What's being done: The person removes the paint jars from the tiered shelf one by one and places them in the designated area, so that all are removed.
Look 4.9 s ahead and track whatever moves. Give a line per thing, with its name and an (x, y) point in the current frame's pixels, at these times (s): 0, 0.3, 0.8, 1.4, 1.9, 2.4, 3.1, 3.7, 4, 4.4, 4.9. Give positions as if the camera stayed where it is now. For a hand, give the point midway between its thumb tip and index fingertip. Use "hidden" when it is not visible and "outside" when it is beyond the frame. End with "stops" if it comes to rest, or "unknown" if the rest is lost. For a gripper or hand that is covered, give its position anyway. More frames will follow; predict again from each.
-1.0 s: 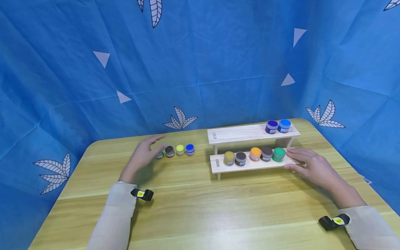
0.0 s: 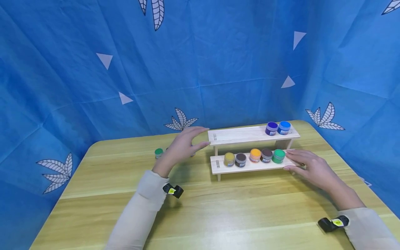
purple paint jar: (271, 128) (271, 128) (271, 128) (271, 128) (271, 128) (272, 127) (260, 128) (232, 124) (215, 125) (191, 128) (173, 133)
left hand: (210, 135) (226, 134) (250, 129) (270, 124) (279, 120) (279, 125) (267, 126) (238, 123) (221, 124) (197, 125) (179, 130)

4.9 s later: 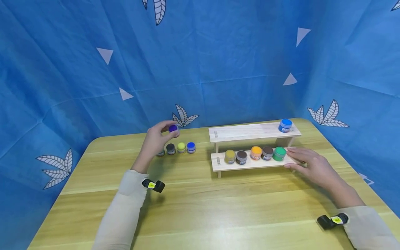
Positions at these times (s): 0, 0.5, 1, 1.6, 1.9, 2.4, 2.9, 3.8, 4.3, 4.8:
purple paint jar: (174, 131) (160, 137) (151, 141) (146, 146) (147, 149) stops
left hand: (180, 127) (166, 133) (157, 137) (150, 143) (152, 146) (153, 149) (152, 146) (168, 135) (194, 128) (221, 124)

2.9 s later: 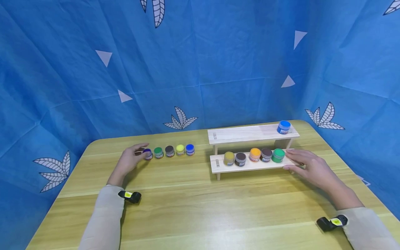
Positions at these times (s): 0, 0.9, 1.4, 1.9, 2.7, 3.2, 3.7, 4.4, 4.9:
left hand: (151, 147) (167, 137) (193, 130) (220, 126) (256, 120) (276, 118) (286, 120) (289, 124) (286, 126)

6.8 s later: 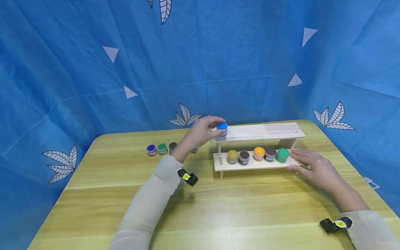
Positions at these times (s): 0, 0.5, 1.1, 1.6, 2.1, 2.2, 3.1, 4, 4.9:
light blue paint jar: (222, 128) (206, 130) (185, 134) (163, 139) (146, 143) (143, 144) (138, 150) (140, 150) (141, 149)
left hand: (226, 127) (211, 128) (190, 133) (168, 136) (149, 140) (146, 141) (140, 147) (142, 146) (143, 141)

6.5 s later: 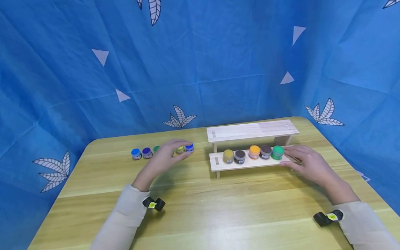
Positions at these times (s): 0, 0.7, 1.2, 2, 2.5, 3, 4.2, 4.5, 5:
ochre paint jar: (228, 156) (228, 156) (228, 156) (219, 157) (199, 157) (191, 159) stops
left hand: (194, 149) (223, 153) (232, 153) (225, 155) (205, 155) (197, 157) (196, 157) (196, 154) (208, 154)

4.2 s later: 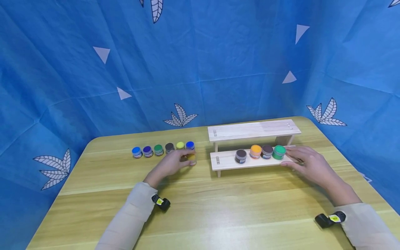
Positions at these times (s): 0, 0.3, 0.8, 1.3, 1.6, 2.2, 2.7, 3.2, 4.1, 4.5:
dark brown paint jar: (241, 156) (241, 156) (241, 156) (241, 156) (241, 156) (241, 156) (239, 158) (230, 158) (198, 156) (187, 155)
left hand: (197, 157) (197, 153) (209, 153) (230, 152) (241, 153) (247, 154) (245, 156) (236, 156) (205, 156) (194, 154)

